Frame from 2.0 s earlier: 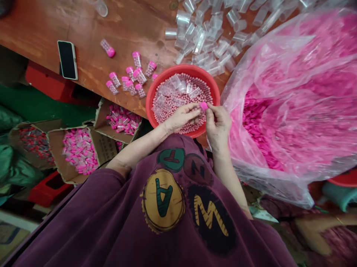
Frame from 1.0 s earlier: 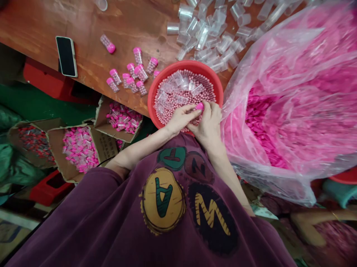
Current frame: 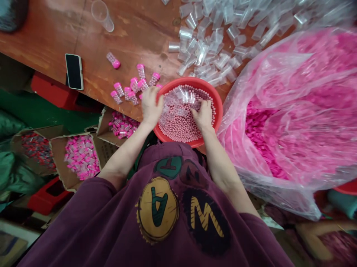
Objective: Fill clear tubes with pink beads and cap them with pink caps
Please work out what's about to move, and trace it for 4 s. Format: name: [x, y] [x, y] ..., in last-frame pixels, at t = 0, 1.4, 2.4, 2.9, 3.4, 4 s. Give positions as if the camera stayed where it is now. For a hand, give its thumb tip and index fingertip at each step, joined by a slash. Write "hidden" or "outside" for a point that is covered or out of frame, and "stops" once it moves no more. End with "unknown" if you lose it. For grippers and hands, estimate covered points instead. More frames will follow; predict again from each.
clear tube: [196, 106] [186, 122] [194, 122] [191, 128] [190, 125] [190, 129]
pink cap: hidden hidden [202, 118] [197, 123] [195, 120] [194, 125]
left hand: [163, 98]/[163, 91] [192, 129]/[193, 122] [196, 121]/[198, 124] [194, 122]/[192, 127] [197, 122]/[194, 124] [196, 126]/[194, 126]
right hand: [194, 108]/[196, 103] [254, 153]/[265, 155] [205, 122]/[204, 120] [199, 125]/[199, 126] [197, 122]/[195, 120] [197, 132]/[191, 127]

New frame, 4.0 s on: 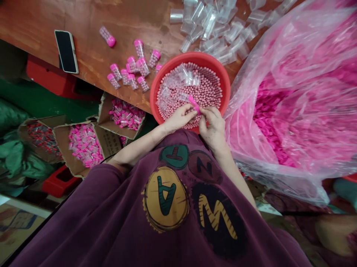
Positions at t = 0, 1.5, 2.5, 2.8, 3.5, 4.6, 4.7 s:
clear tube: [193, 113] [187, 115] [96, 45] stops
pink cap: [197, 109] [190, 111] [98, 39] stops
clear tube: hidden hidden [186, 108] [180, 100] [197, 109] stops
left hand: [200, 109]/[198, 110] [191, 113]/[189, 109] [178, 93]/[177, 90] [184, 108]/[184, 95] [195, 115]/[199, 113] [205, 111]/[205, 108] [205, 111]/[202, 110]
right hand: [201, 116]/[194, 110] [180, 123]/[187, 105] [183, 110]/[186, 109] [189, 98]/[194, 90] [274, 145]/[268, 145] [213, 106]/[212, 99] [214, 105]/[213, 100]

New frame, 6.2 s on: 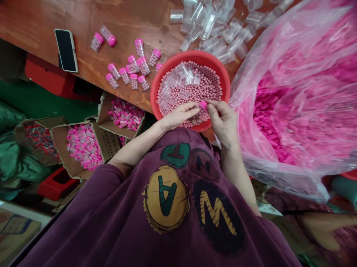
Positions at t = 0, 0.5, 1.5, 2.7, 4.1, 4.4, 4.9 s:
clear tube: [197, 111] [199, 110] [197, 115] [144, 79] [136, 95] stops
pink cap: [204, 105] [205, 103] [199, 108] [150, 79] [130, 93] stops
clear tube: hidden hidden hidden [186, 95] [197, 104] [202, 107] [199, 105]
left hand: [205, 107]/[203, 111] [210, 103]/[208, 108] [205, 105]/[200, 115] [150, 77]/[152, 81] [200, 107]/[204, 104] [204, 99]/[212, 101] [205, 103]/[207, 106]
right hand: [207, 104]/[201, 101] [209, 110]/[202, 102] [186, 119]/[196, 108] [186, 101]/[188, 92] [248, 113]/[254, 115] [255, 112]/[267, 112] [209, 100]/[209, 93]

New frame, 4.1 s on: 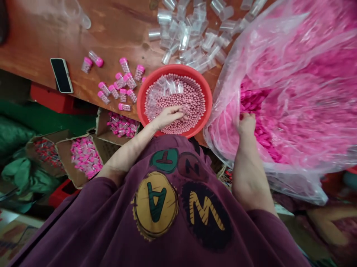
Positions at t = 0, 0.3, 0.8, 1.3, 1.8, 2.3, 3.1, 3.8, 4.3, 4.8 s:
clear tube: [182, 111] [185, 115] [182, 113] [182, 115] [183, 115] [183, 113] [184, 131] [188, 122] [132, 98] hidden
pink cap: hidden hidden [188, 107] [187, 108] [186, 107] [186, 109] [191, 131] [191, 115] [134, 92] hidden
left hand: [185, 114]/[189, 110] [185, 107]/[195, 108] [186, 111]/[189, 114] [180, 101]/[189, 113] [186, 113]/[187, 114] [188, 113]/[191, 112] [194, 132]/[188, 134] [191, 116]/[192, 119] [143, 97]/[140, 90] [170, 113]/[169, 107]
right hand: [238, 114]/[241, 116] [242, 113]/[252, 112] [186, 110]/[188, 102] [186, 109]/[188, 105] [187, 108]/[188, 106] [188, 109]/[188, 106] [195, 106]/[183, 107] [178, 126]/[184, 108] [173, 116]/[175, 107] [166, 115]/[166, 109]

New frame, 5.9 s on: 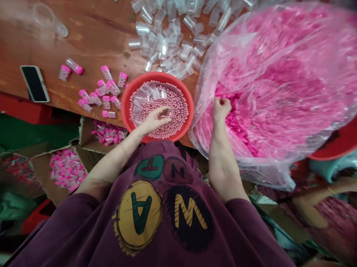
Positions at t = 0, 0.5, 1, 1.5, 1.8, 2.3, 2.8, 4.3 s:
clear tube: [166, 113] [167, 110] [170, 110] [160, 114] [162, 114] [164, 118] [163, 117] [166, 124]
pink cap: hidden [196, 104] [177, 122] [175, 111] [165, 110] [169, 113] [164, 113] [167, 119]
left hand: [172, 120]/[173, 110] [167, 112]/[170, 112] [173, 110]/[172, 111] [163, 115]/[160, 111] [164, 114]/[164, 112] [163, 114]/[162, 116] [164, 115]/[165, 113] [166, 121]/[163, 114]
right hand: [219, 98]/[218, 98] [191, 108]/[194, 97] [175, 121]/[175, 118] [172, 112]/[175, 107] [165, 111]/[165, 106] [170, 115]/[166, 112] [163, 113]/[163, 111] [159, 130]/[164, 112]

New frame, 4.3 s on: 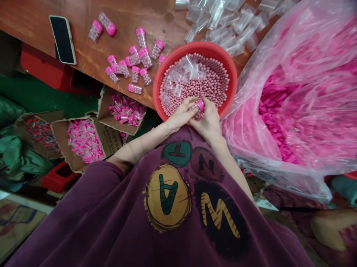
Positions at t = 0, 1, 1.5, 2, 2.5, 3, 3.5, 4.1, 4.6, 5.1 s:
clear tube: hidden [180, 94] [188, 98] [196, 102] [204, 102] [201, 101] [202, 101] [203, 104] [199, 107] [201, 109]
pink cap: hidden hidden hidden hidden [246, 90] [208, 93] [213, 92] [208, 97] [203, 101] [205, 103]
left hand: [201, 106]/[199, 98] [169, 88]/[175, 78] [183, 101]/[186, 103] [199, 109]/[200, 101] [206, 99]/[209, 99] [207, 96]/[208, 101] [208, 95]/[209, 99] [208, 97]/[209, 102] [204, 99]/[205, 102] [207, 103]/[206, 103]
right hand: [187, 116]/[197, 96] [179, 91]/[181, 90] [232, 99]/[231, 102] [277, 89]/[283, 90] [244, 90]/[246, 83] [209, 95]/[208, 91] [214, 95]/[213, 88] [211, 97]/[206, 97] [204, 107]/[200, 99] [192, 113]/[201, 99]

